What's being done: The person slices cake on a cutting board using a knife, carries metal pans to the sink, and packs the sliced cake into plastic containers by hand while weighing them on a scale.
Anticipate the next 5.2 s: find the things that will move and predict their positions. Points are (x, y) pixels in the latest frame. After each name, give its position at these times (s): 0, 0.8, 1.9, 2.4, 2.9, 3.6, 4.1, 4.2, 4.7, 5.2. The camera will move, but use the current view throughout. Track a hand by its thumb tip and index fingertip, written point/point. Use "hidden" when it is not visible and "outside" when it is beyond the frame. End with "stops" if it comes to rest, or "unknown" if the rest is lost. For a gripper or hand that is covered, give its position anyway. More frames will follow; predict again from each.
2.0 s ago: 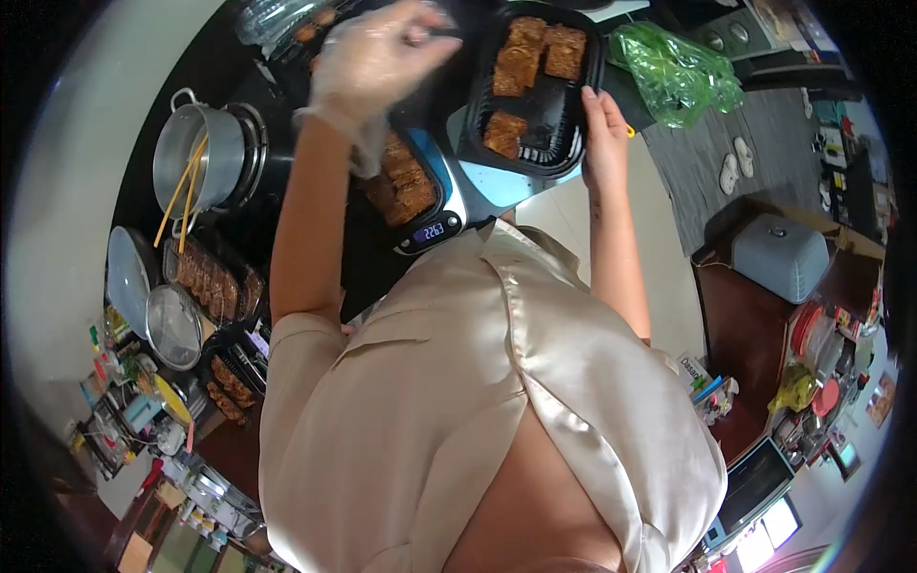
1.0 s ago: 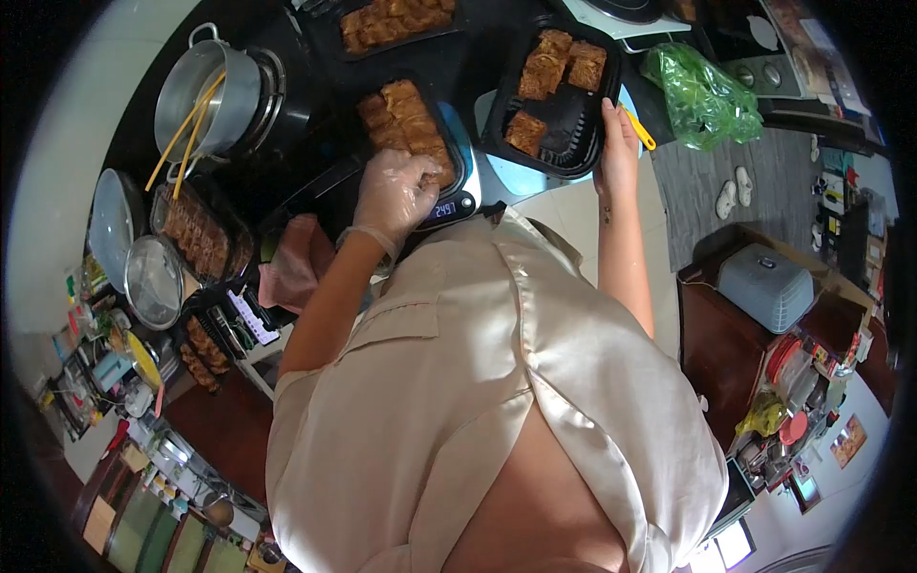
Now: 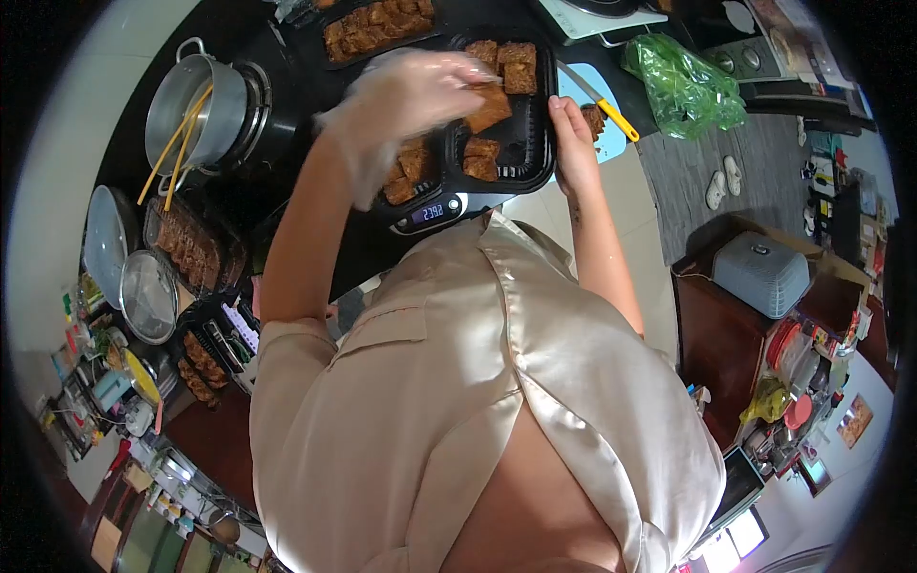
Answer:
black plastic container: (499, 115) (503, 112) (516, 111) (502, 111) (529, 102) (527, 108) (502, 108) (505, 108) (517, 102) (525, 104)
brown cake slice: (487, 107) hidden (547, 79) stops
brown cake slice: hidden hidden (415, 141) (531, 102) (549, 95) stops
brown cake slice: hidden hidden hidden hidden (415, 150) (412, 155) (534, 121) (541, 125) (543, 115) (543, 115)
left hand: (471, 100)/(472, 74) (523, 105)/(548, 80) (412, 152)/(401, 138) (523, 110)/(523, 81) (410, 92)/(409, 79) (416, 161)/(405, 148) (543, 133)/(543, 119) (547, 125)/(547, 112) (512, 107)/(522, 83) (403, 137)/(406, 128)
right hand: (555, 101)/(542, 110) (553, 96)/(541, 105) (571, 100)/(561, 113) (556, 103)/(544, 109) (586, 103)/(573, 104) (584, 104)/(572, 105) (556, 101)/(544, 107) (561, 102)/(548, 107) (571, 96)/(557, 103) (583, 102)/(569, 103)

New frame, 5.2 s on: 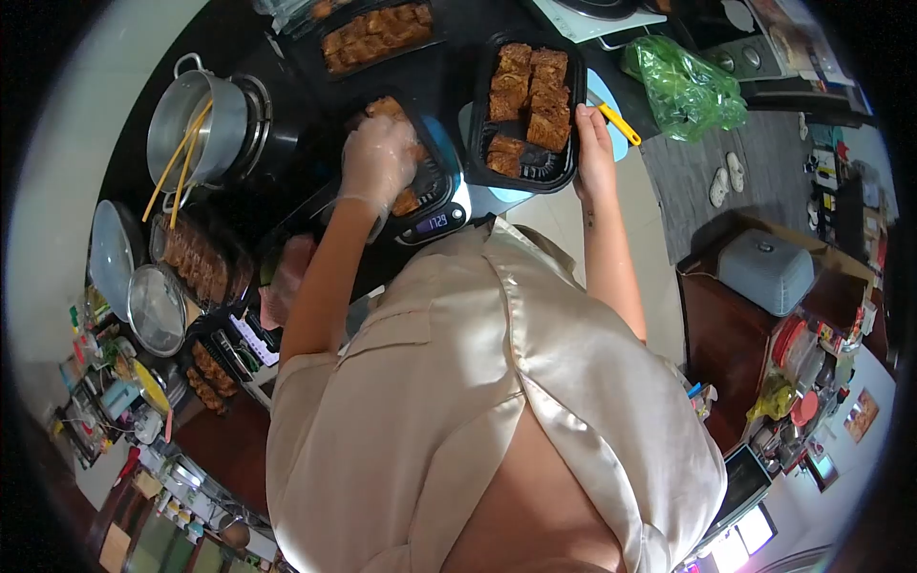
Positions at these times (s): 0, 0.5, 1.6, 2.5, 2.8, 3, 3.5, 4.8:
black plastic container: (526, 113) (510, 115) (525, 115) (515, 117) (519, 113) (515, 112) (507, 118) (514, 114)
brown cake slice: (413, 149) (536, 165) (543, 154) stops
brown cake slice: hidden hidden (402, 137) (499, 118) (507, 120) (504, 118) (500, 122) (494, 115)
left hand: (405, 150)/(407, 140) (532, 167)/(533, 145) (393, 137)/(392, 129) (489, 126)/(489, 104) (499, 131)/(502, 113) (490, 152)/(496, 141) (480, 167)/(485, 150) (400, 123)/(382, 108)
right hand: (583, 109)/(570, 111) (563, 106)/(553, 120) (580, 111)/(567, 115) (572, 113)/(559, 118) (576, 105)/(563, 116) (575, 106)/(563, 118) (562, 112)/(552, 119) (570, 108)/(557, 115)

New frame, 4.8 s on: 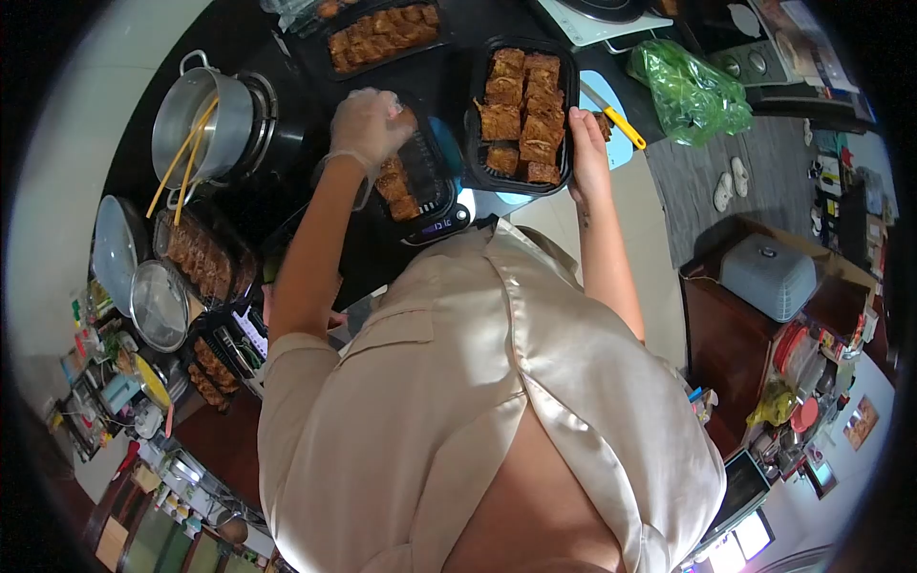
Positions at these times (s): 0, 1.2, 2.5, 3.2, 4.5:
black plastic container: (520, 116) (513, 117) (513, 107) (512, 112) (469, 125)
brown cake slice: (403, 119) (504, 138) (507, 138) hidden (378, 215)
left hand: (405, 123)/(388, 108) (506, 145)/(501, 122) (498, 160)/(484, 156) (502, 175)/(500, 163) (416, 134)/(412, 151)
right hand: (576, 111)/(563, 118) (568, 110)/(559, 122) (572, 102)/(560, 113) (569, 108)/(558, 118) (517, 92)/(515, 107)

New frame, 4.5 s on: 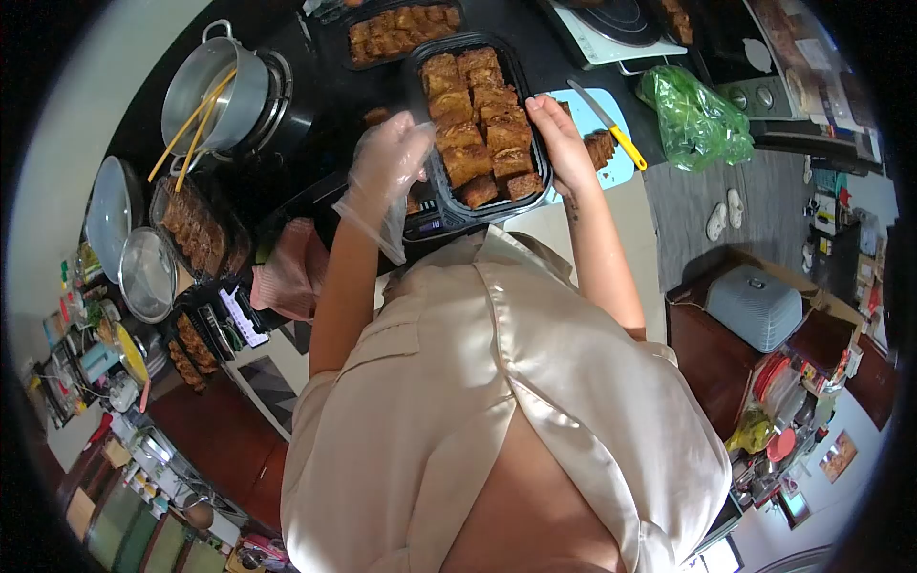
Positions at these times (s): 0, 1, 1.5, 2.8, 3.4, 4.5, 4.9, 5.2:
black plastic container: (480, 127) (332, 128) (381, 146) (412, 155) stops
black plastic container: (401, 179) (474, 84) (492, 40) (478, 54) stops
brown cake slice: (467, 163) (467, 163) (467, 163) (467, 163) (467, 163) (421, 183) (407, 166) (388, 151)
left hand: (429, 129)/(422, 145) (284, 180)/(259, 161) (324, 172)/(314, 169) (354, 181)/(362, 180) (391, 189)/(390, 178) (421, 196)/(414, 178) (395, 165)/(384, 151) (375, 154)/(362, 131)
right hand: (531, 100)/(527, 114) (515, 99)/(517, 111) (517, 58)/(521, 74) (507, 134)/(513, 140) (490, 164)/(494, 167) (479, 178)/(480, 182) stops

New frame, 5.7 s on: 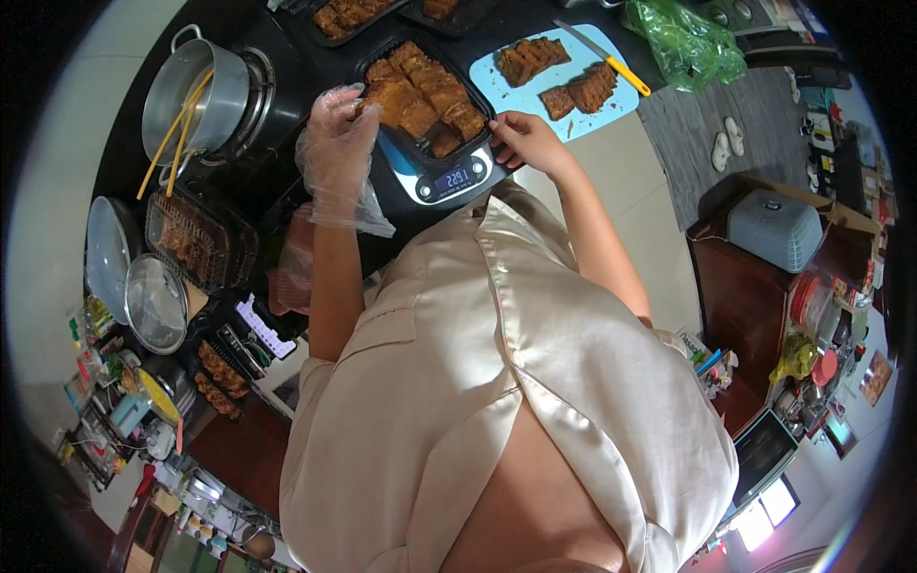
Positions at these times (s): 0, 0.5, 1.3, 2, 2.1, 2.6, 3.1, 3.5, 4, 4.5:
brown cake slice: (390, 100) (524, 73) (553, 80) stops
left hand: (374, 108)/(356, 90) (523, 78)/(519, 53) (421, 124)/(414, 108) (420, 125)/(409, 110) (423, 127)/(411, 111) (420, 114)/(408, 110) (450, 124)/(443, 115) (473, 131)/(463, 116) (435, 134)/(423, 131) (420, 120)/(416, 105)
right hand: (490, 125)/(490, 132) (516, 144)/(509, 156) (525, 127)/(519, 136) (521, 126)/(512, 131) (519, 127)/(512, 132) (517, 124)/(510, 132) (519, 126)/(510, 132) (511, 127)/(506, 134) (515, 126)/(508, 133) (490, 128)/(482, 108)

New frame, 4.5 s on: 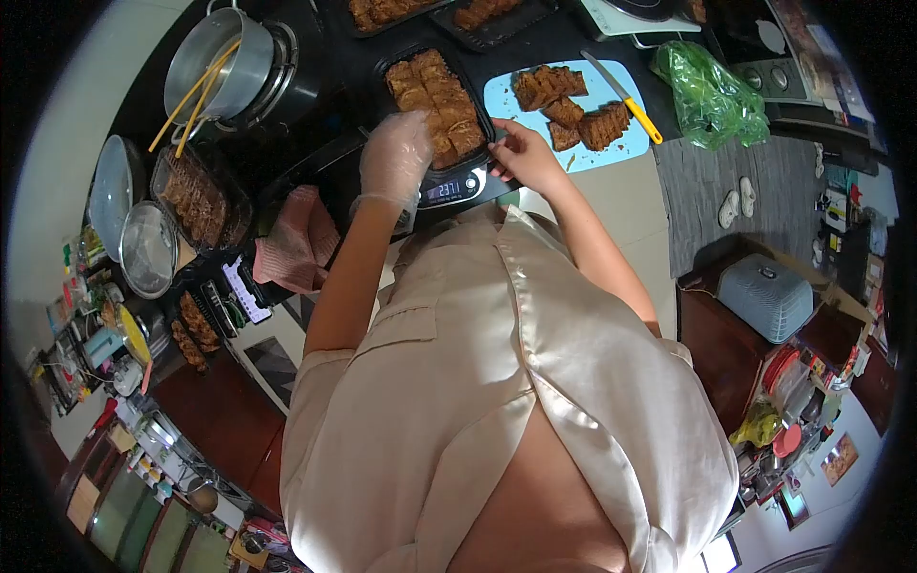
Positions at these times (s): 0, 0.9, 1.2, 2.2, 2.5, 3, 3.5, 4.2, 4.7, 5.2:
black plastic container: (434, 109) (434, 110) (434, 111) (388, 98) (310, 117) stops
black plastic container: (496, 19) (496, 19) (496, 19) (496, 19) (496, 19) (496, 19) (520, 21) (653, 189) (618, 157) (591, 165)
brown cake slice: (567, 82) (567, 82) (567, 82) hidden hidden hidden hidden (565, 81) (557, 79) (628, 118)
left hand: (423, 128)/(423, 113) (322, 142)/(320, 131) (327, 142)/(325, 129) (293, 179)/(293, 166) (293, 173)/(295, 164) (348, 127)/(348, 115) (419, 110)/(421, 98) (552, 97)/(527, 72) (536, 75)/(536, 55) (627, 116)/(628, 91)
right hand: (490, 147)/(488, 126) (508, 125)/(504, 118) (479, 146)/(481, 129) (463, 52)/(440, 49) (335, 56)/(331, 54) (485, 33)/(491, 48) (560, 17)/(552, 21) (698, 208)/(689, 196) (671, 166)/(660, 162) (644, 153)/(632, 152)

